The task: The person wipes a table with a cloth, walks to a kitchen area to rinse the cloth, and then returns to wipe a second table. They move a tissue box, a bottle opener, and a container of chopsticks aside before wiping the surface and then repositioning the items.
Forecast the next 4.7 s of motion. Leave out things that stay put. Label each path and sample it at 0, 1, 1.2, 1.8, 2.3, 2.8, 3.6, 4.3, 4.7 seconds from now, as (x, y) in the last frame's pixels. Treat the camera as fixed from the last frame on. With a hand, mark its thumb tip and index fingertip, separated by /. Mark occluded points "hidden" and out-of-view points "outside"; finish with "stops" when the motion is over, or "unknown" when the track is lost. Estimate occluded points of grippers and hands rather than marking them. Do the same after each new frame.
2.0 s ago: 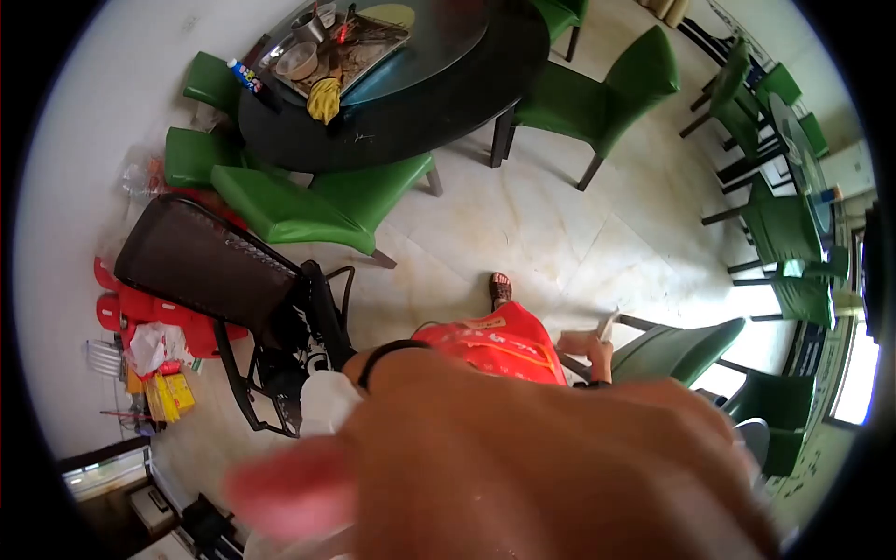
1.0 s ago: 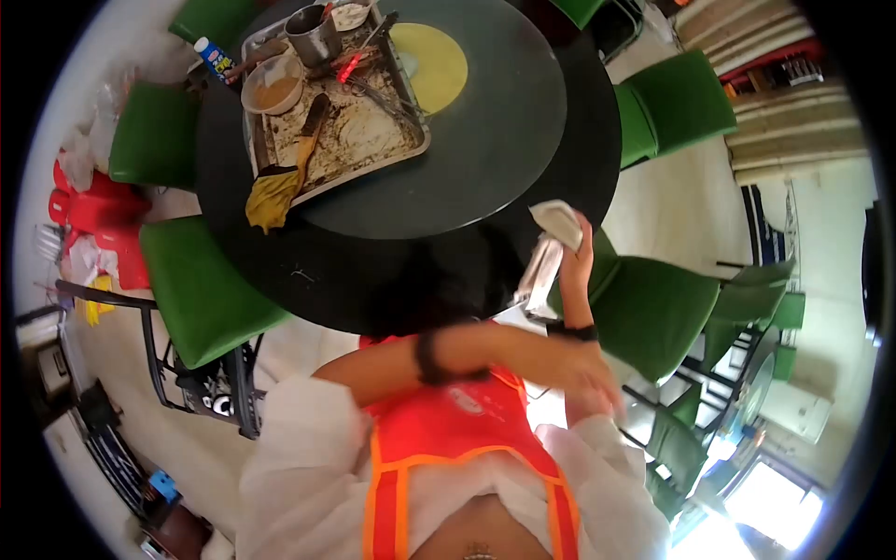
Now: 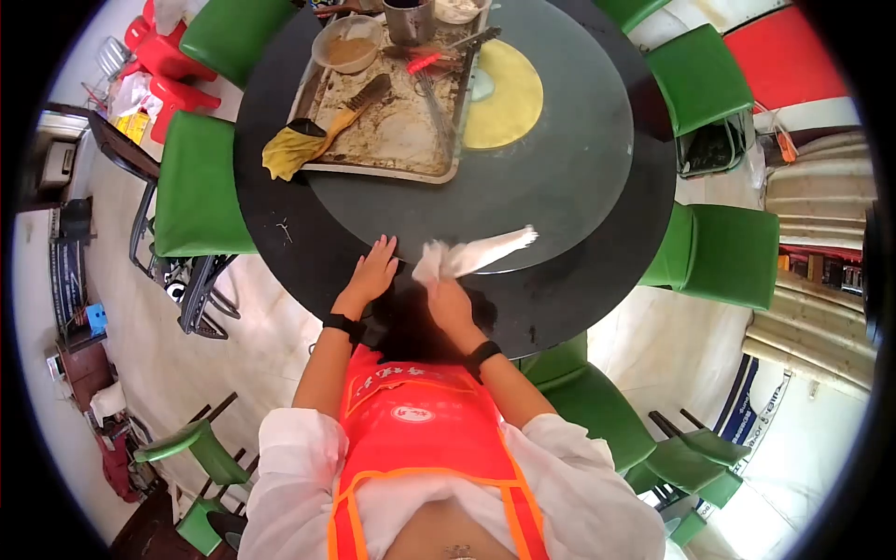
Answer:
white cleaning cloth: (462, 258) (224, 438) (208, 448) (128, 408) (100, 388) (70, 336) (44, 286) (38, 236) (39, 203)
left hand: (395, 266)/(389, 239) (221, 455)/(228, 446) (203, 457)/(212, 451) (136, 422)/(141, 419) (106, 402)/(109, 402) (71, 342)/(76, 345) (43, 290)/(45, 289) (37, 237)/(38, 238) (38, 208)/(40, 209)
right hand: (430, 281)/(434, 270) (218, 431)/(215, 410) (194, 432)/(192, 420) (130, 414)/(128, 409) (102, 393)/(101, 388) (70, 338)/(70, 334) (45, 291)/(46, 287) (38, 238)/(40, 236) (38, 205)/(39, 203)

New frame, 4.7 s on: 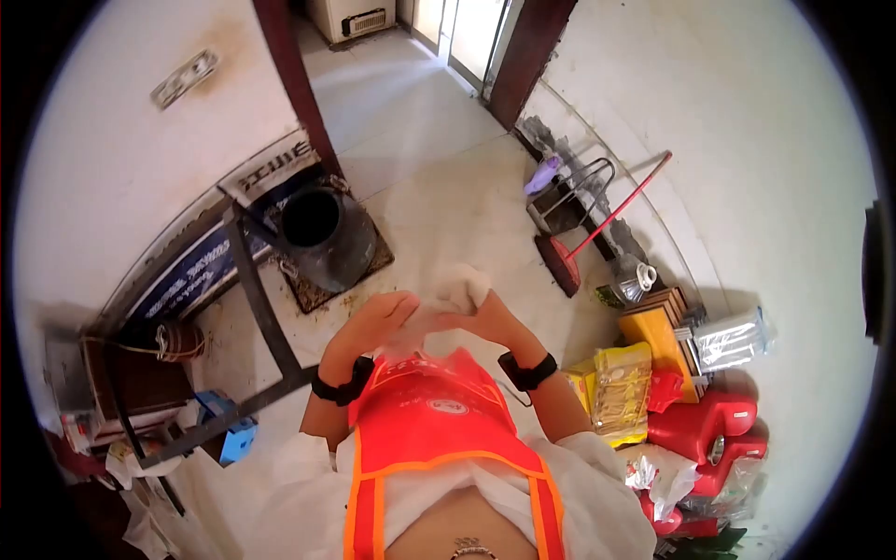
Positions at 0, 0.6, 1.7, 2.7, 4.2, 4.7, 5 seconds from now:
white cleaning cloth: (445, 297) (477, 55) outside outside outside outside outside
metal-framed glass door: (476, 36) (476, 36) outside outside hidden hidden hidden
left hand: (415, 307)/(410, 314) (462, 45)/(457, 55) outside outside outside outside outside
right hand: (442, 318)/(444, 293) (491, 54)/(486, 55) outside outside outside outside outside

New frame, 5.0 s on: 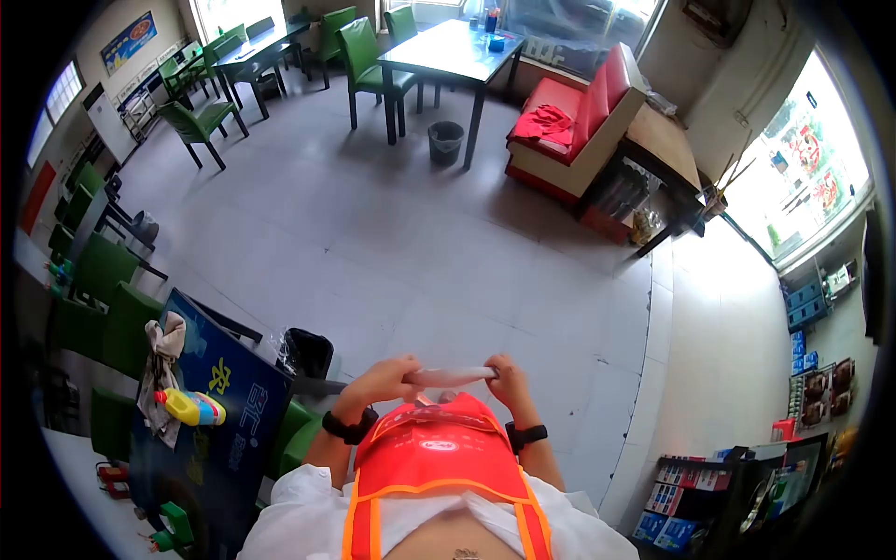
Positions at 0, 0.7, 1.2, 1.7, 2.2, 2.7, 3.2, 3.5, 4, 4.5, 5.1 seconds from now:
white cleaning cloth: (451, 377) (456, 149) (450, 90) (421, 62) (425, 53) (442, 52) (457, 44) (464, 41) (469, 37) (450, 33) (413, 42)
left hand: (416, 390)/(417, 381) (421, 150)/(416, 149) (428, 92)/(424, 94) (400, 60)/(397, 60) (412, 58)/(411, 53) (436, 54)/(437, 48) (454, 45)/(453, 39) (461, 43)/(460, 37) (469, 41)/(467, 36) (453, 39)/(453, 36) (417, 47)/(418, 45)
right hand: (488, 374)/(491, 367) (497, 152)/(497, 150) (482, 85)/(477, 84) (449, 64)/(446, 63) (430, 56)/(438, 51) (444, 55)/(456, 56) (456, 45)/(468, 46) (467, 40)/(473, 42) (467, 34)/(470, 36) (444, 35)/(446, 34) (408, 45)/(409, 42)

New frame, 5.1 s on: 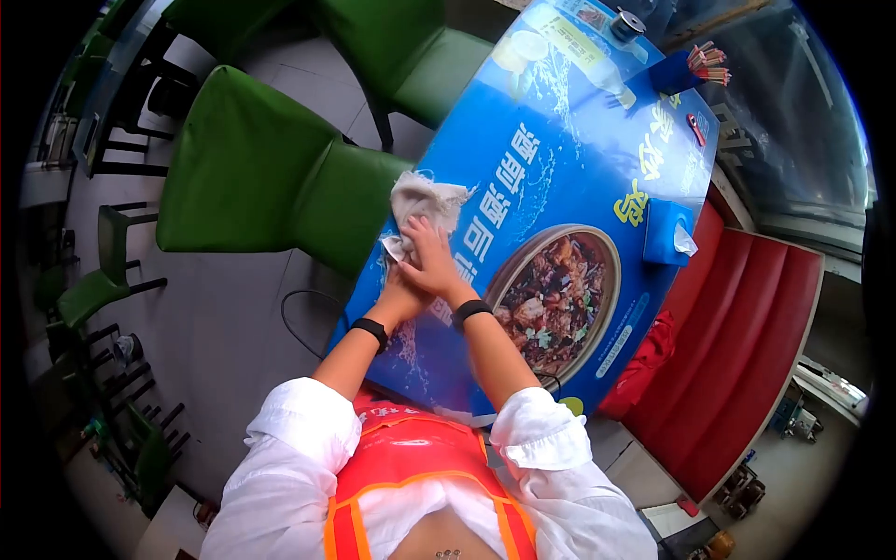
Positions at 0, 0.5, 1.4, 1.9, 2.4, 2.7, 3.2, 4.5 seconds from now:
white cleaning cloth: (423, 213) (448, 366) (355, 330) (458, 401) (490, 377) (524, 357) (544, 332) (592, 315)
left hand: (436, 282)/(438, 248) (422, 406)/(434, 382) (380, 399)/(375, 377) (421, 414)/(423, 392) (472, 366)/(470, 338) (499, 343)/(497, 315) (514, 321)/(513, 298) (572, 295)/(581, 266)
right hand: (404, 265)/(406, 230) (470, 391)/(470, 374) (368, 360)/(366, 335) (473, 423)/(488, 416) (520, 384)/(543, 384) (549, 359)/(573, 357) (566, 328)/(592, 320) (609, 319)/(633, 315)

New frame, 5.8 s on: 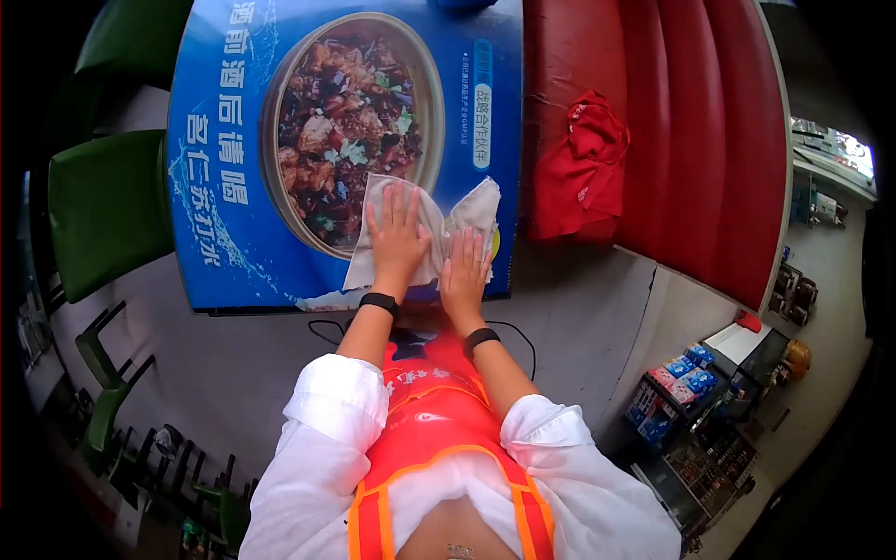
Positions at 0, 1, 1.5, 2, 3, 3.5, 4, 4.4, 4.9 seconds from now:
white cleaning cloth: (427, 231) (489, 224) (471, 181) (422, 118) (366, 35) (499, 37) (425, 75) outside outside
blue tissue box: (462, 4) (462, 4) (462, 4) (462, 4) outside outside outside outside outside
left hand: (418, 226)/(415, 187) (527, 262)/(495, 237) (523, 211)/(490, 186) (510, 131)/(459, 126) (401, 15)/(365, 7) (527, 18)/outside (361, 120)/(339, 151) outside outside
right hand: (447, 261)/(457, 231) (502, 251)/(492, 215) (467, 202)/(458, 160) (432, 135)/(400, 113) outside outside outside outside outside

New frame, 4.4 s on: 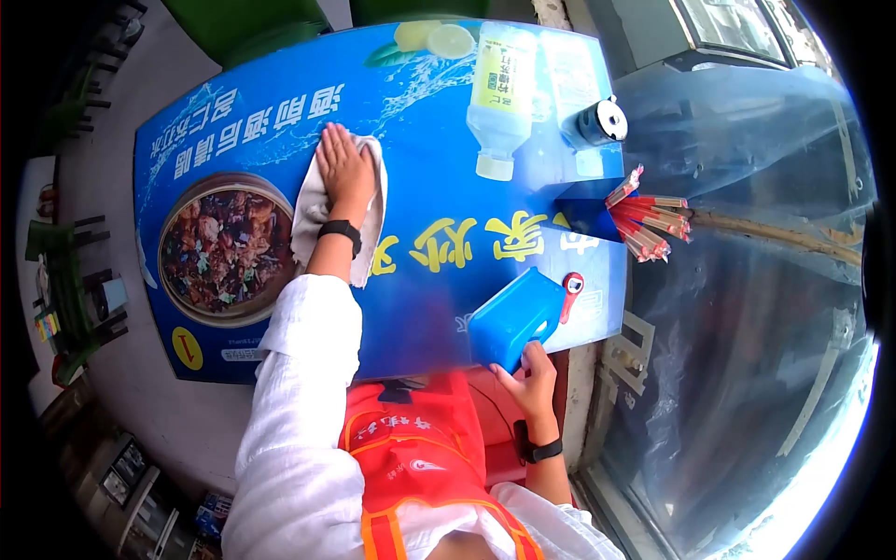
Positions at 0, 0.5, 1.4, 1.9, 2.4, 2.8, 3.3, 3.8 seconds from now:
white cleaning cloth: (340, 207) (421, 277) (406, 346) (416, 343) (425, 338) (424, 337) (434, 337) (445, 336)
blue tissue box: (517, 321) (527, 305) (502, 168) (500, 175) stops
red bottle opener: (570, 295) (570, 295) (570, 295) (568, 294) (627, 285) (610, 254) (614, 238) (600, 236)
left hand: (363, 147)/(336, 127) (476, 294)/(481, 253) (441, 335)/(434, 301) (412, 365)/(401, 336) (425, 356)/(417, 323) (425, 355)/(416, 321) unknown
right hand: (493, 367)/(523, 365) (520, 356)/(544, 339) (477, 211)/(500, 191) (557, 307)/(580, 300) (624, 298)/(620, 291) (609, 268)/(602, 260) (607, 257)/(594, 256) (479, 344)/(497, 321)

